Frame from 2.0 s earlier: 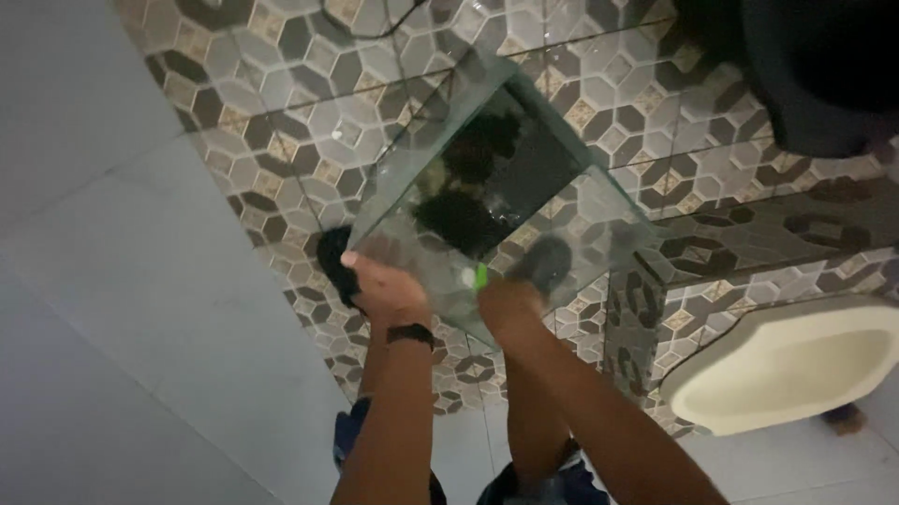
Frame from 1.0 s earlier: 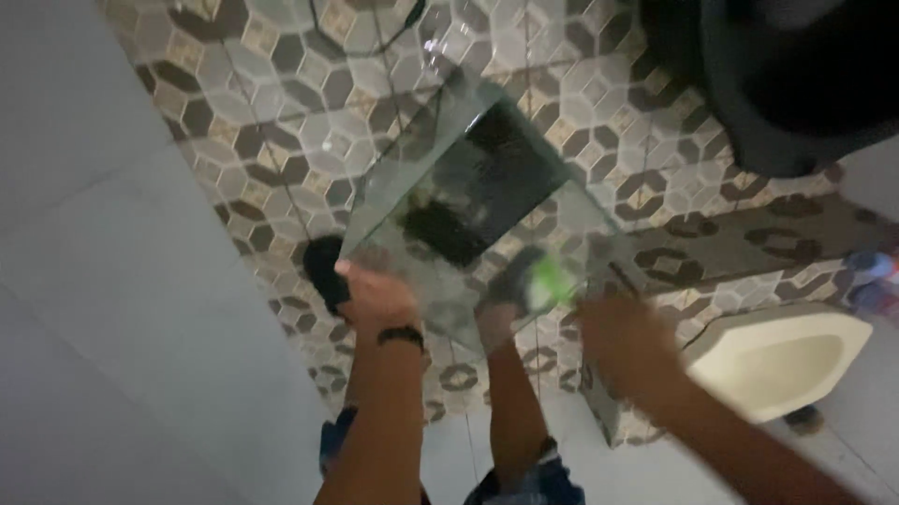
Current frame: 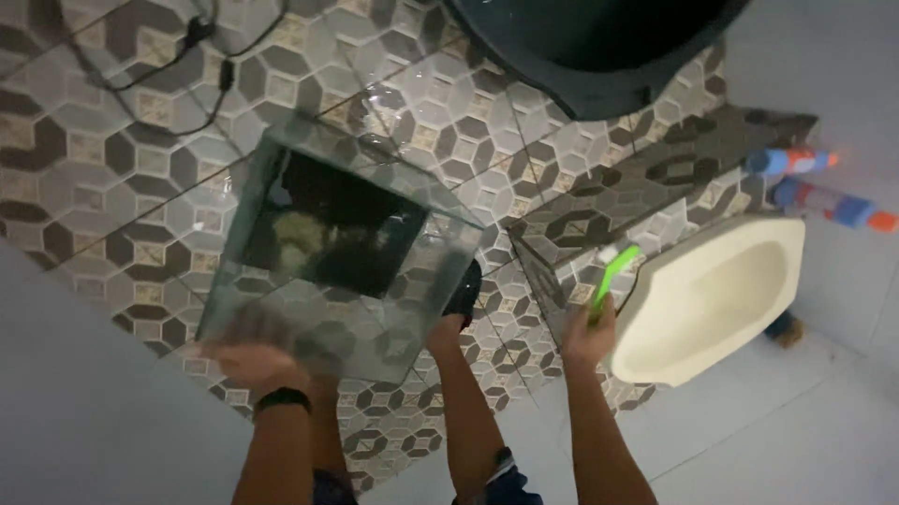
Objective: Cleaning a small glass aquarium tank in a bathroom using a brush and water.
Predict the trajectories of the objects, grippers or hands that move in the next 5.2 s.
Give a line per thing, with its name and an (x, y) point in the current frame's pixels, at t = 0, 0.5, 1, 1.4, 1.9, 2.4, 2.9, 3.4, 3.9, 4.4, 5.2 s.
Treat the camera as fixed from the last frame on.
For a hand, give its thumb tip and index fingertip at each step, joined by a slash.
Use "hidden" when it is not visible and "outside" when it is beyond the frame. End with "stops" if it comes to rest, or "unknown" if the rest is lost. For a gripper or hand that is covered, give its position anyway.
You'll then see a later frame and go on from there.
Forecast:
small glass aquarium tank: (334, 252) (353, 260) (360, 255) (370, 230) (386, 248) (400, 292) (414, 296) (409, 250) (406, 238) (411, 229) (419, 217)
left hand: (239, 339)/(242, 338) (269, 332)/(261, 322) (307, 344)/(318, 334) (324, 338)/(328, 346) (330, 340)/(329, 350) (361, 370)/(357, 371) (351, 319)/(348, 347) (364, 322)/(272, 346) (395, 298)/(283, 337) (402, 278)/(283, 325) (407, 254)/(284, 301)
right hand: (586, 305)/(609, 292) (420, 379)/(417, 373) (382, 380)/(375, 346) (407, 376)/(405, 364) (420, 387)/(410, 368) (450, 389)/(445, 378) (434, 331)/(472, 323) (442, 240)/(486, 246) (450, 198)/(490, 210) (452, 174)/(491, 185) (461, 144)/(489, 153)

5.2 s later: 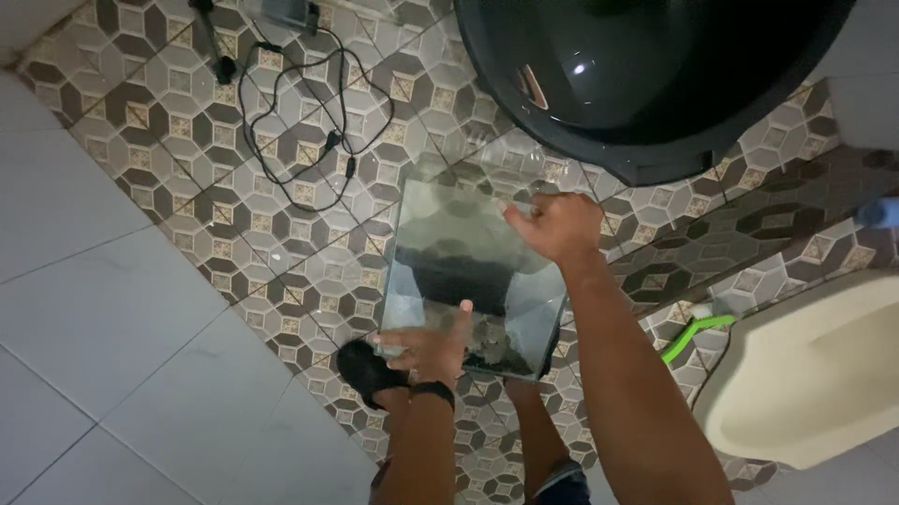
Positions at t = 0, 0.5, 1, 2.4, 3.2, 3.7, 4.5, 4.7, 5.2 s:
small glass aquarium tank: (475, 274) (475, 270) (474, 272) (474, 262) (472, 271) (475, 270) (457, 341) (451, 379) (442, 363)
left hand: (466, 304)/(372, 338) (467, 298)/(373, 337) (468, 304)/(377, 338) (467, 308)/(380, 339) (466, 307)/(380, 336) (467, 304)/(369, 343) (450, 427)/(450, 432) (437, 456)/(427, 434) (422, 459)/(430, 444)
right hand: (508, 214)/(535, 219) (503, 209)/(532, 212) (500, 207)/(534, 208) (500, 207)/(538, 216) (498, 208)/(537, 211) (499, 227)/(534, 219) (524, 404)/(535, 380) (527, 393)/(532, 371) (520, 405)/(520, 382)

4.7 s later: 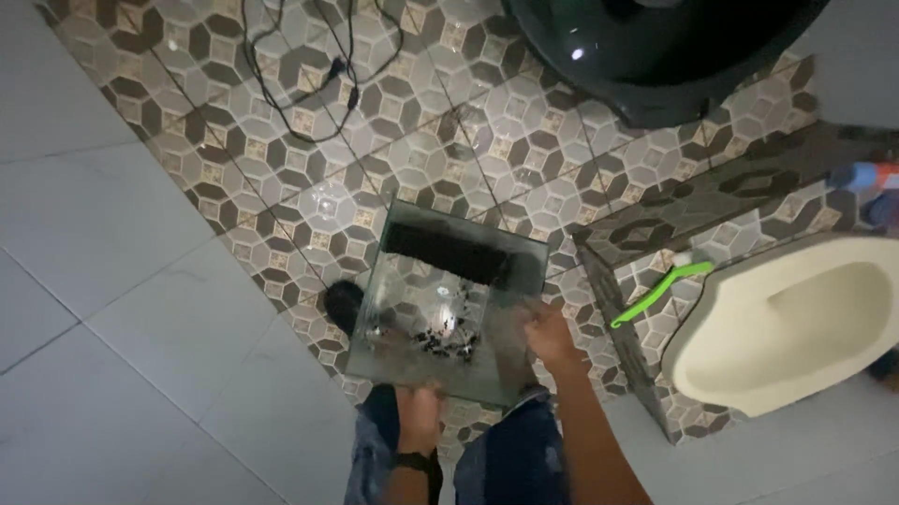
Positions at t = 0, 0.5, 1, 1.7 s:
small glass aquarium tank: (449, 302) (442, 286) (451, 238) (447, 254)
left hand: (432, 373)/(421, 356) (415, 381)/(423, 368) (410, 308)/(399, 303) (304, 367)/(298, 334)
right hand: (521, 318)/(528, 299) (517, 323)/(517, 304) (514, 287)/(519, 260) (596, 310)/(601, 296)

